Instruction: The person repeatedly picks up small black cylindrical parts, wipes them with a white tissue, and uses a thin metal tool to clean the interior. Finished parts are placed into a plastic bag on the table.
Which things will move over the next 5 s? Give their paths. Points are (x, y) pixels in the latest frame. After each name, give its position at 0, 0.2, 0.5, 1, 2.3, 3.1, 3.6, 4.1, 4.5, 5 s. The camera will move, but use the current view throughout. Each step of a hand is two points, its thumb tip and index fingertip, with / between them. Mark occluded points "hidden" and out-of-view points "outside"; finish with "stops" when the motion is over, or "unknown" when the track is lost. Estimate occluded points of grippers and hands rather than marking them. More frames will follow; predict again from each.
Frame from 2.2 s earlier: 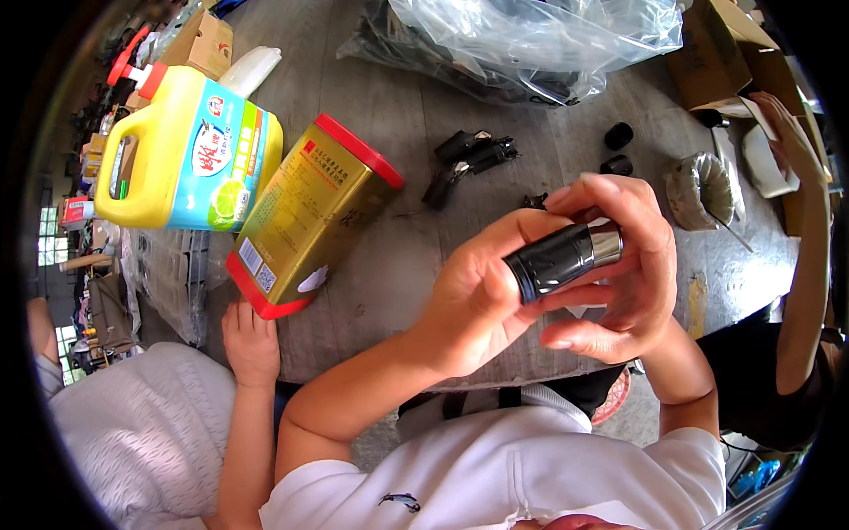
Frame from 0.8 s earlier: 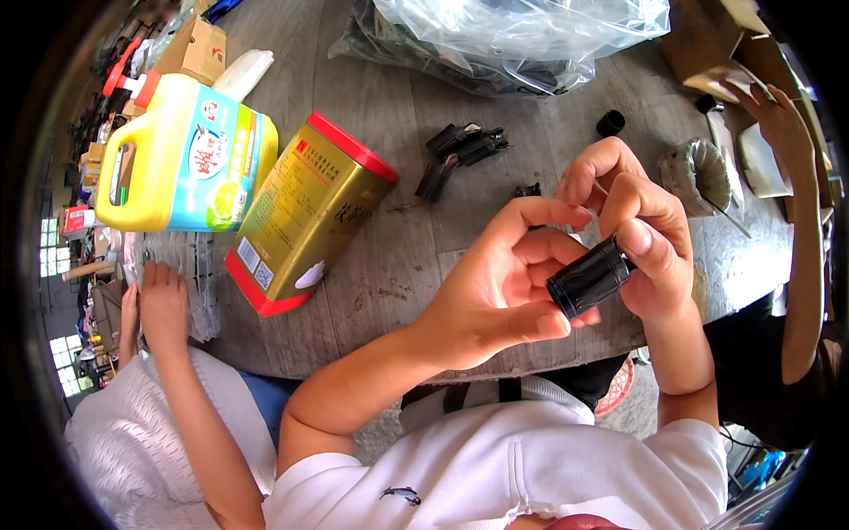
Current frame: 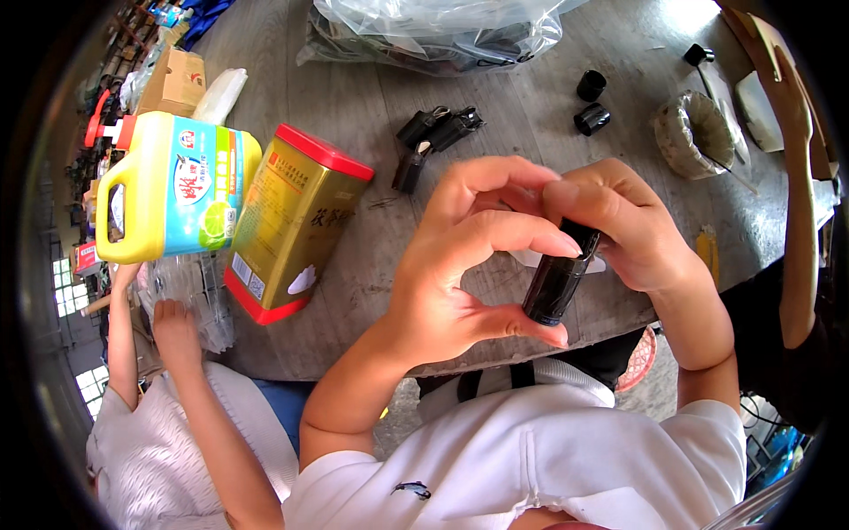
black cylindrical part with chrome end: (561, 272) (523, 238) (476, 195) (498, 191) (539, 249) (457, 167) (502, 166) (737, 156) (745, 178) (746, 175)
white tissue: (528, 257) (528, 257) (551, 243) (551, 181) (579, 246) (532, 243) stops
left hand: (569, 344)/(567, 248) (539, 318)/(513, 208) (524, 288)/(452, 165) (508, 227)/(480, 175) (549, 338)/(522, 229) (474, 192)/(443, 170) (506, 200)/(467, 132) (568, 267)/(573, 209) (559, 260)/(564, 211) (534, 234)/(547, 184)
right hand: (552, 186)/(529, 231) (580, 163)/(564, 205) (564, 251)/(558, 224) (551, 183)/(559, 148) (538, 213)/(569, 184) (516, 247)/(530, 201) (512, 214)/(513, 118) (724, 193)/(804, 128) (739, 183)/(761, 169) (746, 218)/(770, 199)

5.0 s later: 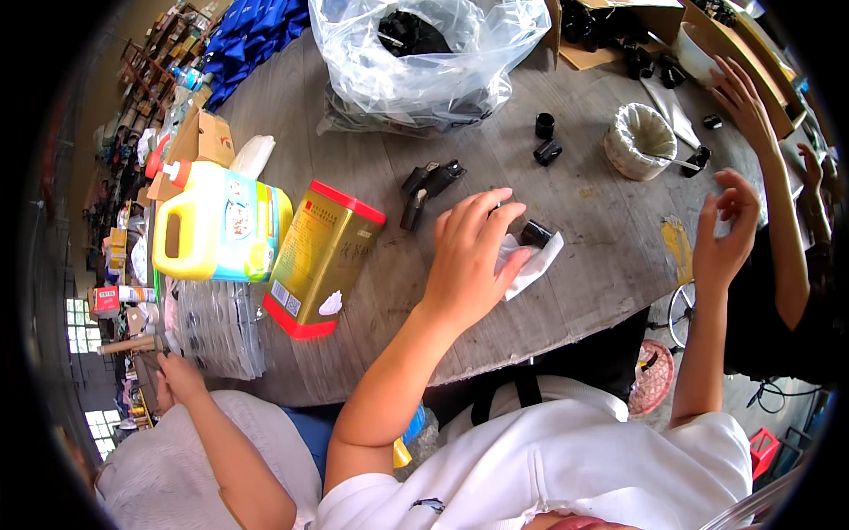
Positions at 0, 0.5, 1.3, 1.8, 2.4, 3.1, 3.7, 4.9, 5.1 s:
thin metal tool: (677, 162) (677, 162) (677, 162) (666, 162) (665, 153) (661, 153) (661, 154) (681, 156) (679, 149)
left hand: (520, 254)/(521, 209) (464, 211)/(457, 185) (495, 243)/(501, 209) (497, 245)/(505, 209) unknown
right hand: (707, 197)/(721, 170) (639, 212)/(635, 195) (613, 220)/(613, 194) (683, 190)/(687, 166) (681, 163)/(687, 158) (673, 160)/(679, 157) (671, 169)/(675, 157) (681, 154)/(692, 134) (683, 154)/(692, 135)

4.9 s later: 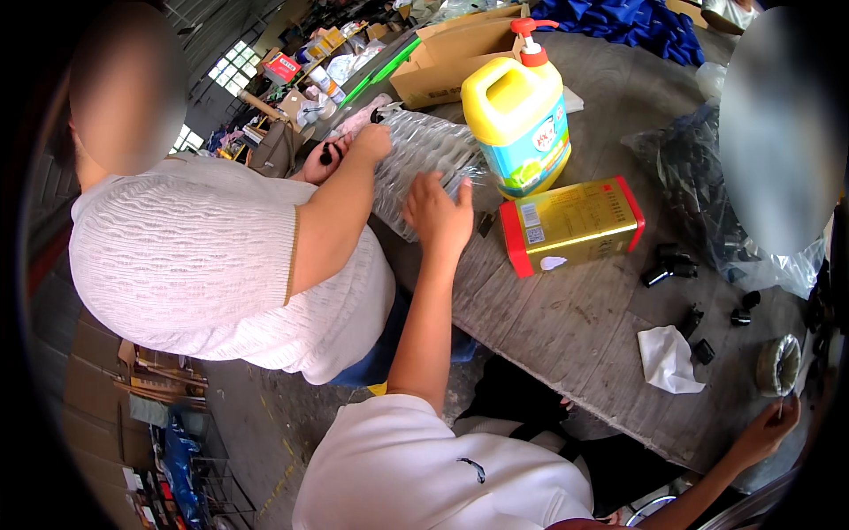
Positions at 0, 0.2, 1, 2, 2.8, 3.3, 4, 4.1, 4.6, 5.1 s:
left hand: (462, 181)/(430, 165) (466, 177)/(430, 154) (731, 338)/(728, 328) (602, 267)/(647, 281) (658, 304)/(671, 295) (717, 327)/(719, 319) (659, 321)/(672, 301) (654, 324)/(665, 306) (710, 326)/(710, 318) (709, 325)/(710, 318)
right hand: (783, 400)/(798, 395) (783, 401)/(797, 396) (781, 402)/(789, 396) (784, 412)/(795, 414) (674, 381)/(685, 357) (666, 383)/(665, 365) (673, 390)/(694, 365) (656, 387)/(686, 358) (595, 348)/(627, 298) (655, 367)/(666, 340)

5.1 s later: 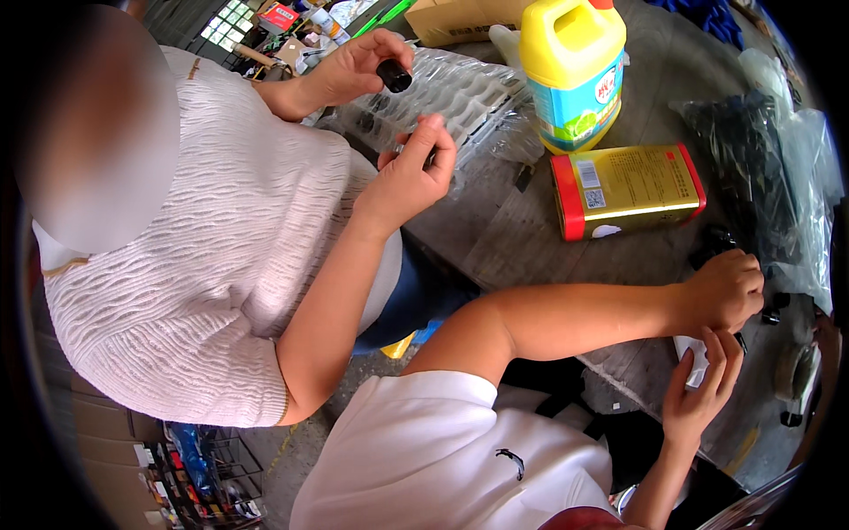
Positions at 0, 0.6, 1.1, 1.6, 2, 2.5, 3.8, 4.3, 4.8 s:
gold tin with red rims: (626, 191) (626, 191) (626, 191) (626, 191) (626, 191) (626, 191) (652, 183) (687, 162) (693, 140)
left hand: (742, 316)/(744, 309) (746, 313)/(746, 310) (744, 313)/(744, 311) (742, 312)/(742, 309) (738, 303)/(743, 301) (736, 296)/(741, 296) (623, 261)/(615, 171) (657, 206)/(682, 155) (669, 168)/(693, 113)
right hand: (694, 354)/(710, 329) (691, 372)/(698, 353) (686, 367)/(696, 359) (689, 373)/(696, 361) (676, 363)/(690, 359) (675, 368)/(693, 357) (701, 171)/(676, 128) (770, 273)/(778, 235) (794, 365)/(805, 349)

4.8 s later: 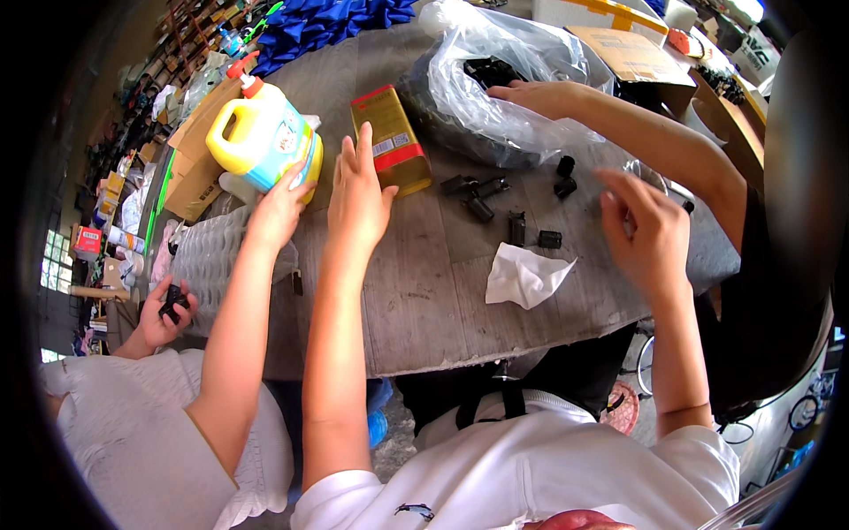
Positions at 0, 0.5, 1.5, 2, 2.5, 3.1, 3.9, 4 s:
left hand: (387, 182)/(369, 127) (520, 243)/(475, 176) (537, 194)/(484, 155) (536, 197)/(493, 159) (521, 190)/(493, 162) (517, 198)/(502, 171) (485, 200)/(483, 175) (486, 199)/(483, 175)
right hand: (613, 197)/(609, 177) (580, 260)/(575, 237) (585, 245)/(580, 218) (586, 243)/(585, 216) (589, 241)/(588, 215) (590, 246)/(588, 221) (559, 258)/(566, 229) (559, 259)/(566, 229)

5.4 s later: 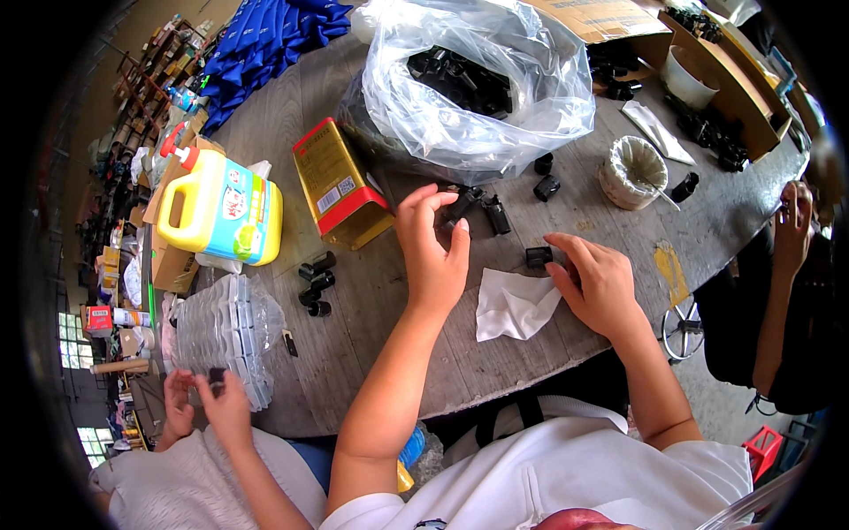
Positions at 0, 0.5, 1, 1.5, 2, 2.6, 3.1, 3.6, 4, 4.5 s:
black cylindrical part: hidden hidden hidden hidden (455, 233) (453, 229) (449, 239) (464, 231) (491, 231) (501, 230)
left hand: (462, 225)/(453, 201) (462, 226)/(454, 201) (463, 222)/(455, 199) (457, 220)/(450, 198) (448, 222)/(442, 203) (431, 223)/(442, 209) (438, 251)/(442, 225) (470, 240)/(460, 216) (486, 248)/(481, 222) (500, 249)/(488, 230)
right hand: (556, 269)/(554, 243) (555, 269)/(552, 245) (555, 267)/(551, 241) (565, 262)/(558, 239) (561, 274)/(555, 255) (569, 265)/(558, 244) (560, 272)/(550, 256) (562, 269)/(554, 254) (568, 266)/(564, 229) (545, 297)/(516, 290)

